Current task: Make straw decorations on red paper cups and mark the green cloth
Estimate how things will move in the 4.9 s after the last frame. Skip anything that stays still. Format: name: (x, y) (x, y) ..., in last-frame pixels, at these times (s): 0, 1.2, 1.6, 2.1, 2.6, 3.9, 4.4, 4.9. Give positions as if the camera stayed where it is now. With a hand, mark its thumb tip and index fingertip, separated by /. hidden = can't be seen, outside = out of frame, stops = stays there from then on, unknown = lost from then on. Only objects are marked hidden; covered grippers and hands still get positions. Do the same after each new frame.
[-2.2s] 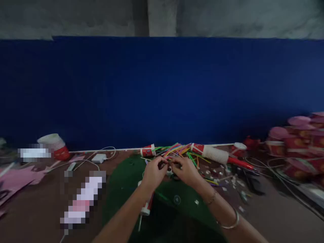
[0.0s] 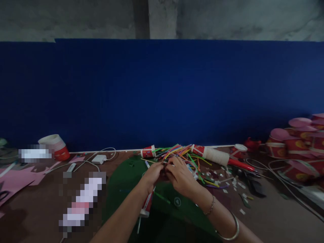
left hand: (169, 167)/(171, 165) (169, 165)/(173, 158) (170, 165)/(168, 158) (173, 167)/(168, 169) (170, 165)/(169, 165) (167, 167)/(170, 167) (169, 167)/(168, 170) (165, 167)/(163, 174)
right hand: (168, 171)/(167, 174) (171, 171)/(169, 167) (171, 162)/(172, 165) (172, 165)/(172, 167) (173, 165)/(172, 168) (172, 167)/(170, 168) (172, 166)/(171, 167) (175, 167)/(173, 168)

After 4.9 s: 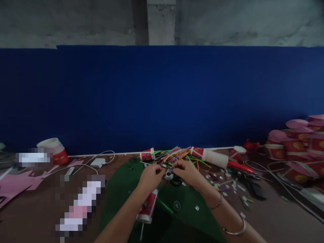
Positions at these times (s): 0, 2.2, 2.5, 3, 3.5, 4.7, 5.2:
small white and blue tube: hidden hidden (171, 167) (177, 162) hidden hidden hidden
thin straw piece: (168, 168) (160, 162) (162, 164) (158, 161) (160, 164) (154, 166) (164, 166)
left hand: (164, 170)/(163, 177) (160, 162)/(158, 163) (162, 164)/(161, 163) (158, 161)/(157, 161) (161, 164)/(160, 164) (151, 179)/(154, 166) (160, 183)/(163, 165)
right hand: (174, 170)/(172, 171) (195, 167)/(198, 169) (176, 169)/(176, 168) (180, 163)/(180, 162) (179, 168)/(178, 168) (169, 168)/(171, 172) (170, 171)/(170, 175)

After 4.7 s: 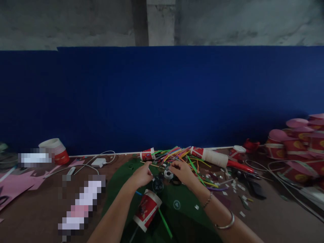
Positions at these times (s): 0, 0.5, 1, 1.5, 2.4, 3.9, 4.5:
red paper cup with straws attached: (147, 210) (150, 210) (152, 210) (152, 209) (150, 208) (139, 211) (139, 211)
thin straw piece: (154, 165) (164, 166) (164, 168) (164, 168) (160, 167) (154, 165) (151, 164)
left hand: (151, 178)/(154, 166) (160, 183)/(163, 164) (162, 182)/(164, 164) (161, 182)/(164, 163) (157, 179)/(159, 162) (143, 170)/(147, 163) (158, 174)/(164, 174)
right hand: (169, 168)/(171, 171) (170, 171)/(170, 175) (169, 175)/(169, 179) (169, 175)/(171, 180) (168, 170)/(169, 178) (163, 181)/(163, 180) (163, 174)/(160, 174)

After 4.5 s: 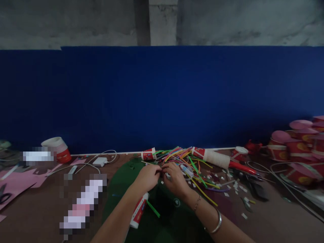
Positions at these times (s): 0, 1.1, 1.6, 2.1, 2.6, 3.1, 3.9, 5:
thin straw piece: (152, 164) hidden hidden hidden (167, 164) (166, 165) (167, 167) (166, 162)
left hand: (159, 174)/(165, 174) (157, 171)/(162, 170) (159, 170)/(161, 170) (158, 170)/(162, 168) (164, 170)/(168, 160) (163, 170)/(164, 168) (164, 170)/(167, 170) (163, 158)/(167, 159)
right hand: (164, 173)/(161, 174) (172, 170)/(170, 168) (189, 162)/(186, 160) (184, 177)/(184, 177) (171, 171)/(171, 172) (170, 172)/(169, 172) (169, 169)/(171, 172) (171, 163)/(172, 167)

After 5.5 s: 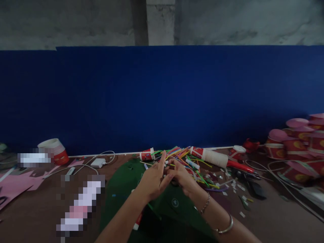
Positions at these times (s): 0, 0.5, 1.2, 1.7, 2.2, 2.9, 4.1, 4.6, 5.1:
left hand: (172, 175)/(167, 154) (163, 164)/(153, 151) (160, 163)/(151, 149) (162, 163)/(153, 152) (163, 164)/(155, 153) (162, 163)/(162, 166) (163, 165)/(165, 164) stops
right hand: (166, 172)/(169, 164) (165, 167)/(171, 160) (165, 165)/(167, 169) (167, 165)/(165, 166) (165, 164)/(164, 165) (167, 164)/(165, 160) (167, 163)/(164, 166) (170, 163)/(166, 166) (168, 166)/(164, 168)

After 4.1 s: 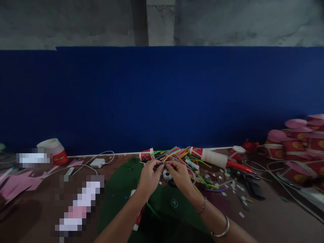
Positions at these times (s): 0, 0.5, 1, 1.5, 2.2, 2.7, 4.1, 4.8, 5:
red paper cup with straws attached: (139, 216) (139, 216) (139, 216) (139, 216) (139, 216) (139, 216) (135, 210) (138, 224) (138, 227)
thin straw piece: (164, 163) (164, 164) (164, 164) (164, 164) (162, 165) (161, 165) (152, 166) hidden hidden
left hand: (162, 165)/(164, 165) (162, 166)/(163, 165) (161, 166)/(163, 166) (162, 167)/(163, 166) (161, 167)/(162, 168) (161, 166)/(162, 166) (142, 172)/(145, 174) (153, 188)/(157, 179) (153, 195)/(160, 180)
right hand: (166, 164)/(163, 166) (169, 163)/(166, 166) (168, 166)/(164, 168) (168, 166)/(165, 170) (176, 164)/(179, 172) (192, 165)/(191, 162) (172, 170)/(169, 168) (163, 179)/(157, 175) (164, 175)/(162, 174)

